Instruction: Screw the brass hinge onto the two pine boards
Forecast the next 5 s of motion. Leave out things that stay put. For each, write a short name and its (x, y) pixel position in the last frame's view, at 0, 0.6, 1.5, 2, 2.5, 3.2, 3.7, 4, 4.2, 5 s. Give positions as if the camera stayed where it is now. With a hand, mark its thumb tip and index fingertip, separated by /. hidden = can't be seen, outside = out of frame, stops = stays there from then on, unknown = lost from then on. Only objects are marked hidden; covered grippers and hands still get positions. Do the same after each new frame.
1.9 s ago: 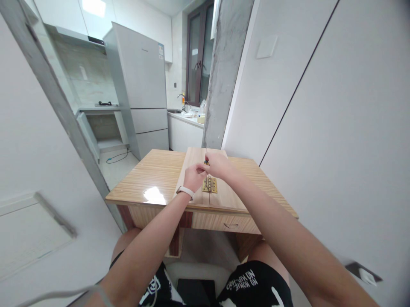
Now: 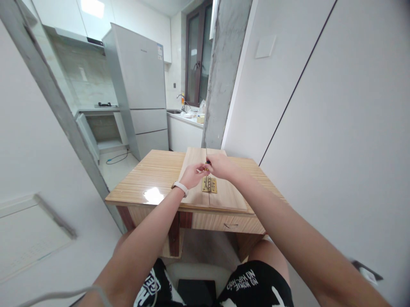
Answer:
yellow and black screwdriver: (208, 169) (207, 169) (208, 169) (207, 170) (214, 166) (243, 183) (238, 192) stops
left hand: (210, 172)/(209, 171) (209, 172)/(208, 172) (210, 172)/(211, 171) (186, 173)/(186, 171) (189, 176)/(189, 177) (206, 176)/(207, 177) (209, 183)/(210, 183) (211, 184)/(212, 185) (211, 183)/(213, 185) (217, 183)/(220, 185)
right hand: (205, 165)/(209, 166) (205, 164)/(210, 164) (206, 166)/(207, 165) (205, 165)/(207, 164) (214, 162)/(214, 162) (242, 176)/(242, 177) (233, 190)/(241, 192) stops

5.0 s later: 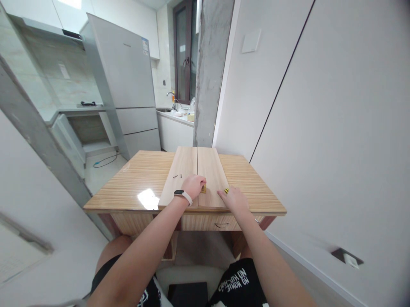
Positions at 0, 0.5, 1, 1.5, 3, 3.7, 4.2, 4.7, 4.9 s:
yellow and black screwdriver: (226, 191) (231, 178) (215, 166) (211, 167) (202, 168) (208, 166) stops
left hand: (205, 182)/(208, 185) (204, 186)/(208, 184) (203, 186)/(206, 182) (203, 185)/(206, 183) (202, 185)/(204, 184) (203, 176)/(202, 172) (211, 168)/(207, 166) (209, 168)/(212, 164) (210, 171)/(212, 164)
right hand: (220, 190)/(229, 193) (224, 176)/(230, 182) (223, 148)/(216, 156) (216, 152)/(212, 161) (201, 158)/(200, 159) (204, 154)/(211, 158) (202, 150)/(211, 159) (208, 160)/(204, 159) (209, 161)/(208, 161)

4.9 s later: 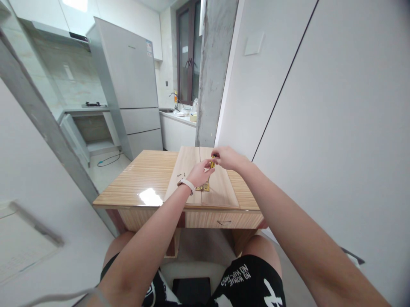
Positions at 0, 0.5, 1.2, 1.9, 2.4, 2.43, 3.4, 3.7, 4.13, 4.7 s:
left hand: (214, 169)/(215, 163) (217, 167)/(213, 164) (215, 169)/(216, 163) (214, 168)/(212, 166) (206, 197)/(199, 180) stops
right hand: (213, 159)/(211, 160) (209, 153)/(217, 159) (214, 158)/(213, 158) (210, 156)/(207, 159) (214, 159)/(208, 158) (214, 159)/(208, 158) (208, 160)/(206, 163) (206, 164)/(206, 165) (207, 162)/(205, 163) (202, 162)/(207, 165)

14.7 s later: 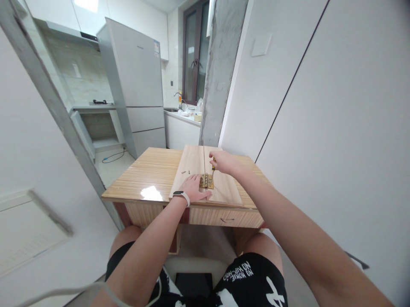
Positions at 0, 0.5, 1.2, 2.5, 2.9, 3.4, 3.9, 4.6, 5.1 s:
right hand: (212, 161)/(211, 160) (214, 163)/(213, 162) (211, 163)/(216, 163) (212, 165)/(210, 164) (211, 165)/(212, 166) (213, 165)/(211, 164) (216, 167)/(215, 168) stops

